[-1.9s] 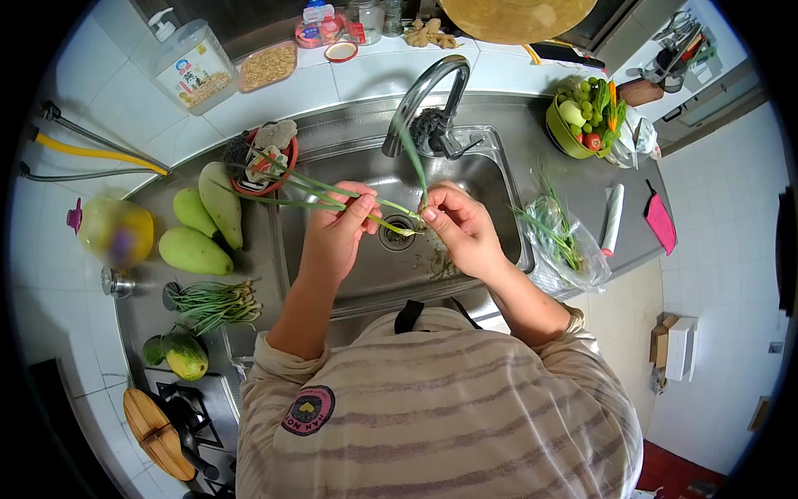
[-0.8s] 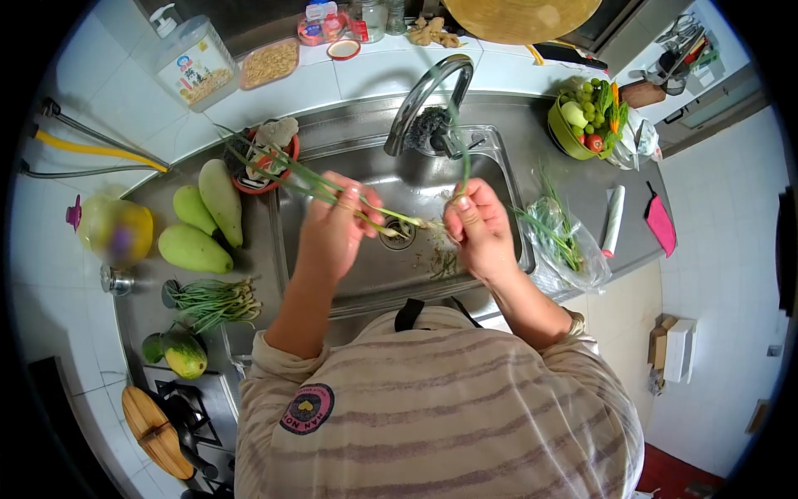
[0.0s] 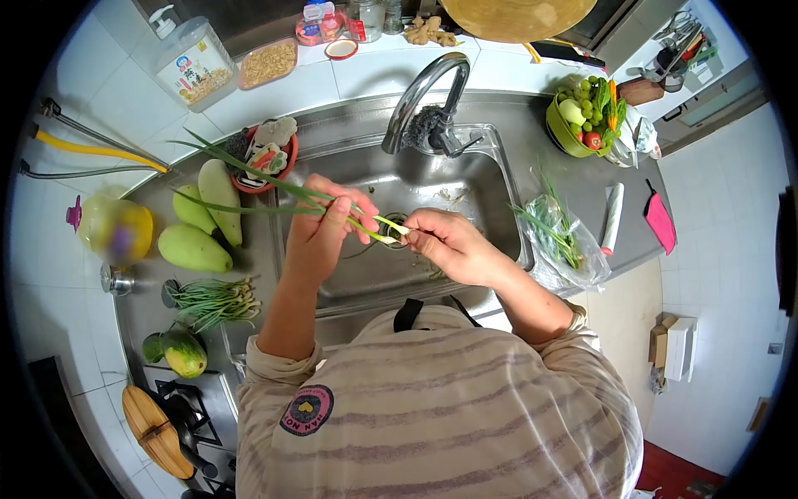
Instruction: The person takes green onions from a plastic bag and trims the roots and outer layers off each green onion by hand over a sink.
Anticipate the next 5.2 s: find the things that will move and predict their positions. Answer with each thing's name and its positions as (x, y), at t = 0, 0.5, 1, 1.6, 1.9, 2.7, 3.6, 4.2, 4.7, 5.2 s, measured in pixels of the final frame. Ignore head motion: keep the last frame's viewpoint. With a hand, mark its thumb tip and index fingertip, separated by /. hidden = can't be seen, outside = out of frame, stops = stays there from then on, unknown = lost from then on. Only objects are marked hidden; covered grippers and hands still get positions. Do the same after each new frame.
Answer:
pair of thin green onions: (318, 202) (329, 217) (333, 206) (325, 200) (318, 204) (331, 234) (218, 302) hidden hidden hidden
clear plastic bag: (565, 247) (565, 247) (565, 247) (565, 247) (565, 247) (565, 247) (565, 247) (568, 246) (569, 242) (576, 236)
left hand: (341, 199)/(343, 195) (352, 215)/(355, 208) (354, 202)/(358, 198) (341, 193)/(343, 194) (337, 196)/(339, 196) (343, 227)/(348, 229) (229, 272)/(218, 268) (566, 251)/(575, 246) (568, 246)/(571, 245) (585, 256)/(593, 247)
right hand: (411, 239)/(408, 239) (418, 227)/(418, 223) (437, 237)/(440, 235) (445, 215)/(440, 193) (418, 232)/(419, 223) (414, 257)/(423, 271) (488, 258)/(482, 245) (571, 281)/(568, 278) (584, 265)/(586, 265) (591, 262)/(595, 254)

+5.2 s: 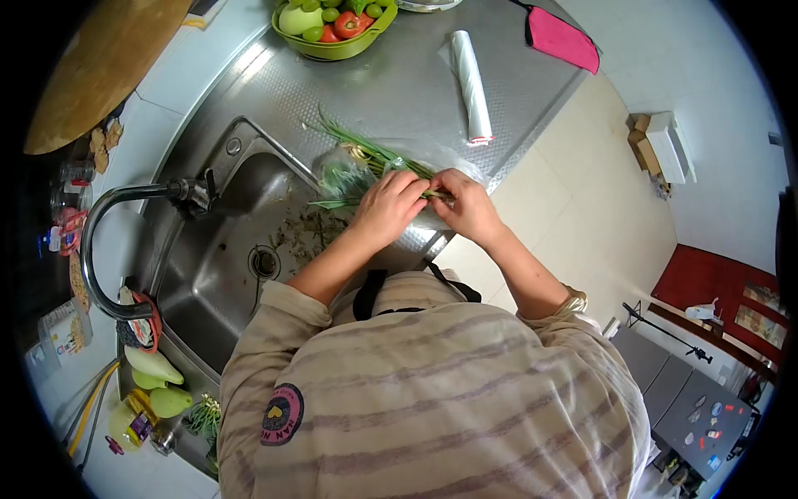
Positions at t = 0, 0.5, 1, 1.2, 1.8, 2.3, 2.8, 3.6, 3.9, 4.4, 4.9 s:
single long green onion: hidden (410, 197) (409, 194) (458, 189) (195, 355) (166, 415) (163, 433) (170, 444) (181, 453) (166, 439) (164, 439)
clear plastic bag: (393, 182) (395, 189) (390, 186) (399, 187) (376, 216) stops
left hand: (420, 203)/(426, 184) (417, 202)/(421, 194) (412, 198)/(416, 183) (400, 199)/(405, 176) (244, 349)/(235, 326) (189, 408)/(181, 403) (184, 424)/(176, 419) (184, 430)/(176, 431) (185, 426)/(179, 431) (178, 426)/(171, 426) (180, 421)/(173, 425)
right hand: (438, 203)/(438, 187) (450, 204)/(444, 188) (450, 200)/(446, 186) (528, 185)/(524, 169) (306, 324)/(295, 304) (201, 407)/(194, 401) (187, 423)/(180, 425) (186, 431)/(178, 433) (189, 428)/(180, 433) (171, 397)/(166, 399) (183, 425)/(173, 426)

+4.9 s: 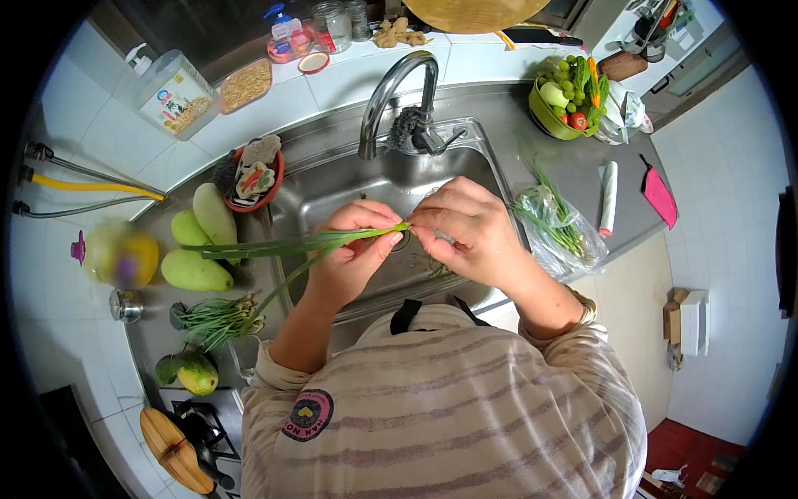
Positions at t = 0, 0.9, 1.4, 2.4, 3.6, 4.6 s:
single long green onion: (324, 241) (333, 260) (317, 252) (324, 196) (217, 312) hidden
left hand: (391, 236)/(390, 229) (390, 225)/(386, 224) (371, 221)/(367, 221) (346, 193)/(346, 191) (252, 300)/(256, 294) (565, 239)/(575, 222)
right hand: (424, 233)/(423, 222) (422, 204)/(427, 200) (418, 210)/(407, 199) (442, 173)/(445, 162) (382, 241)/(375, 231) (575, 236)/(579, 225)

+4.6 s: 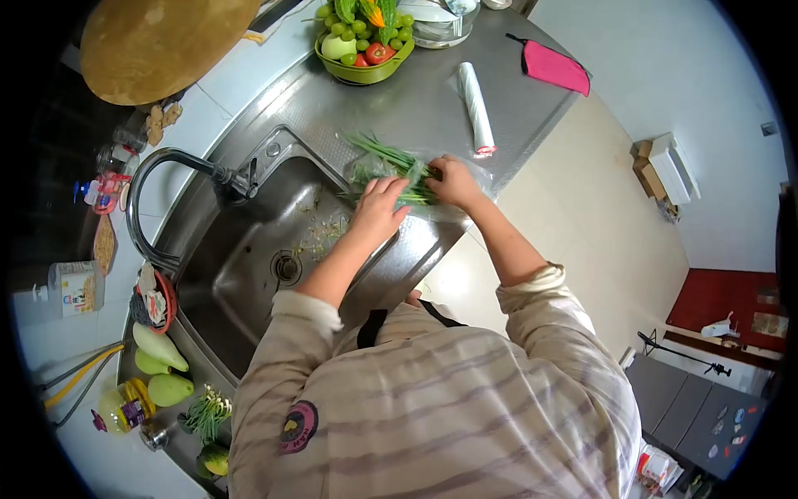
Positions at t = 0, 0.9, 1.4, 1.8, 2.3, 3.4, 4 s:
small bunch of green onions with curved stems: hidden hidden (412, 191) (412, 191) (412, 191) (420, 191) (457, 147)
bunch of untrimmed green onions: (399, 158) (434, 144) (436, 131) (441, 119) (421, 161) (413, 170) (413, 170)
left hand: (403, 208)/(404, 180) (412, 170)/(422, 155) (377, 150)/(383, 140) (382, 150)/(388, 134) (406, 198)/(409, 189) (416, 212)/(425, 207) (456, 195)/(464, 184)
right hand: (432, 185)/(434, 168) (454, 171)/(449, 164) (457, 164)/(455, 155) (468, 154)/(456, 149) (458, 177)/(450, 160) (452, 194)/(455, 187) (498, 159)/(488, 138)

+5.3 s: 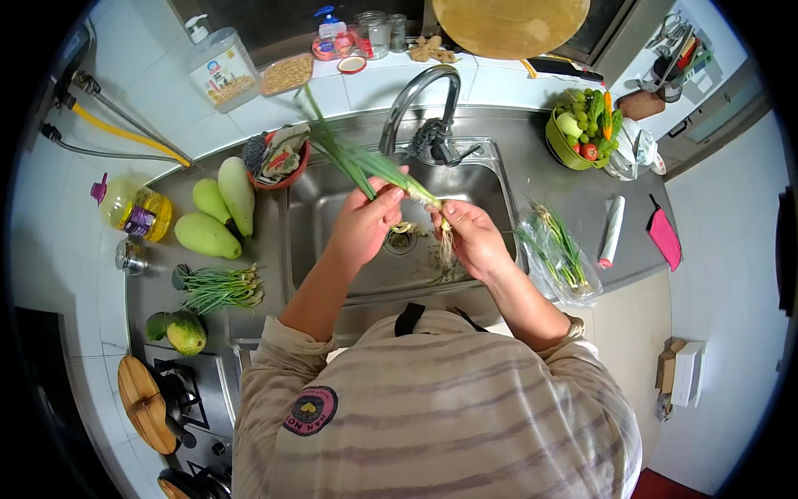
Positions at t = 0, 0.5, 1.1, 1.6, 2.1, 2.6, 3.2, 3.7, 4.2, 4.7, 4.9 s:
small bunch of green onions with curved stems: (374, 172) (348, 180) (359, 172) (357, 176) (332, 171) (319, 168) (320, 180) (324, 184) (328, 181) (331, 201) (324, 202)
left hand: (392, 192)/(403, 181) (375, 204)/(378, 198) (381, 193)/(381, 187) (373, 183)/(376, 182) (345, 168)/(347, 165) (330, 165)/(331, 160) (353, 186)/(359, 181) (353, 187)/(359, 179) (366, 194)/(370, 188) (358, 197)/(360, 192) (354, 196)/(355, 189)
right hand: (453, 203)/(434, 206) (389, 202)/(387, 195) (390, 189)/(388, 181) (394, 182)/(391, 183) (424, 195)/(424, 198) (407, 211)/(407, 185) (392, 209)/(390, 203) (391, 208)/(386, 195) (383, 216)/(386, 212) (393, 199)/(391, 207) (396, 189)/(394, 190)

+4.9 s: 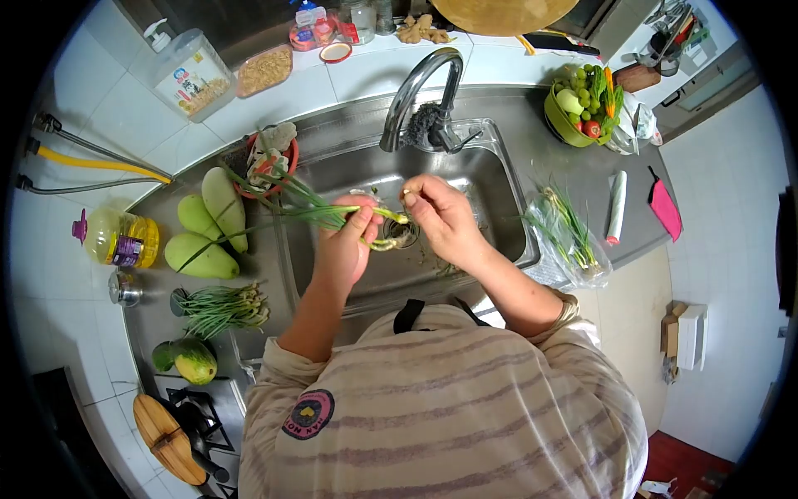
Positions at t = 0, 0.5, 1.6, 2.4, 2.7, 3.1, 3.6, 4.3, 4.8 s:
small bunch of green onions with curved stems: (327, 215) (327, 221) (330, 208) (323, 214) (316, 212) (323, 224) (304, 220) (327, 189) (348, 237)
left hand: (364, 209)/(364, 201) (376, 215)/(371, 207) (370, 209)/(370, 184) (370, 213)/(370, 199) (357, 204)/(359, 197) (373, 216)/(374, 219) (348, 211)/(352, 210) (361, 192)/(370, 190) (393, 220)/(396, 217)
right hand: (414, 199)/(410, 198) (400, 219)/(403, 206) (424, 196)/(415, 187) (403, 230)/(401, 218) (405, 219)/(399, 210) (401, 219)/(396, 210) (422, 191)/(413, 189) (411, 219)/(398, 209) (412, 197)/(407, 193)

